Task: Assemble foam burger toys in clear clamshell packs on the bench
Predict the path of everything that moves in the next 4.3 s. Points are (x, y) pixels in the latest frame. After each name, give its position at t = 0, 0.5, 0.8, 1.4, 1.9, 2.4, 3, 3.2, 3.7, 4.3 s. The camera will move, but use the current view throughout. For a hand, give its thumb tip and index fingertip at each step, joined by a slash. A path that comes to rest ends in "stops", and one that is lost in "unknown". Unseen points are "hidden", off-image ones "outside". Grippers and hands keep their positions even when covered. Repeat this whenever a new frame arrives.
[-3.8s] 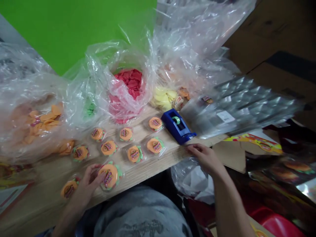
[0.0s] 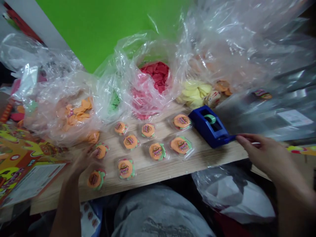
foam burger in clear clamshell: (130, 142) (133, 142) (133, 150) (146, 161) (142, 161) (139, 165) (125, 147) (131, 148) (131, 148) hidden
foam burger in clear clamshell: (157, 151) (157, 151) (157, 151) (157, 151) (157, 151) (157, 151) (157, 151) (157, 151) (161, 152) (174, 155)
right hand: (237, 138)/(235, 139) (225, 134)/(224, 137) (236, 148)/(234, 147) (167, 176)/(177, 194) (160, 169)/(164, 179) (153, 173)/(152, 180) (212, 137)/(208, 137) (228, 132)/(226, 136) unknown

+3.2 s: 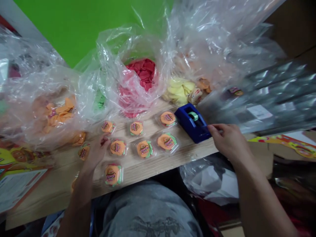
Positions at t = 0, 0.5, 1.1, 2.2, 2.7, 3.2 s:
foam burger in clear clamshell: (118, 148) (118, 148) hidden (115, 150) (116, 151) (22, 167)
foam burger in clear clamshell: (144, 149) (148, 150) (152, 155) outside outside outside
left hand: (111, 139)/(111, 135) (148, 149)/(138, 144) (138, 145)/(134, 135) outside outside (66, 193)/(67, 184)

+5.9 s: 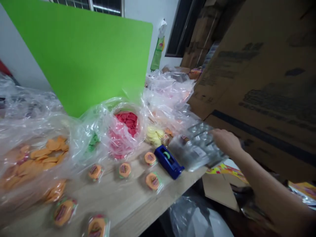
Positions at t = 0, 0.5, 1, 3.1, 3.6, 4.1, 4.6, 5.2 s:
foam burger in clear clamshell: (97, 228) (97, 228) (97, 228) (97, 228) (95, 233) (25, 215) hidden outside
clear plastic divider sheet: (210, 140) (163, 135) (128, 131) hidden outside outside hidden hidden

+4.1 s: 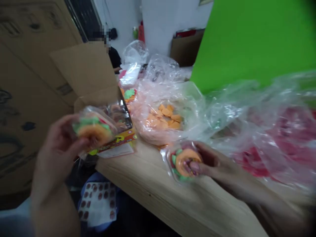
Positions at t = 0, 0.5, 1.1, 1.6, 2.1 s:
foam burger in clear clamshell: (185, 163) (121, 111) (113, 120) stops
foam burger in clear clamshell: (94, 130) (83, 127) (85, 128) (86, 130) hidden
left hand: (95, 136)/(84, 118) (82, 128)/(82, 115) (86, 132)/(77, 118) (83, 134)/(76, 125) (175, 168)/(175, 164)
right hand: (185, 163)/(180, 153) (122, 107)/(125, 98) (110, 118)/(107, 109) (124, 131)/(105, 109) (199, 186)/(189, 178)

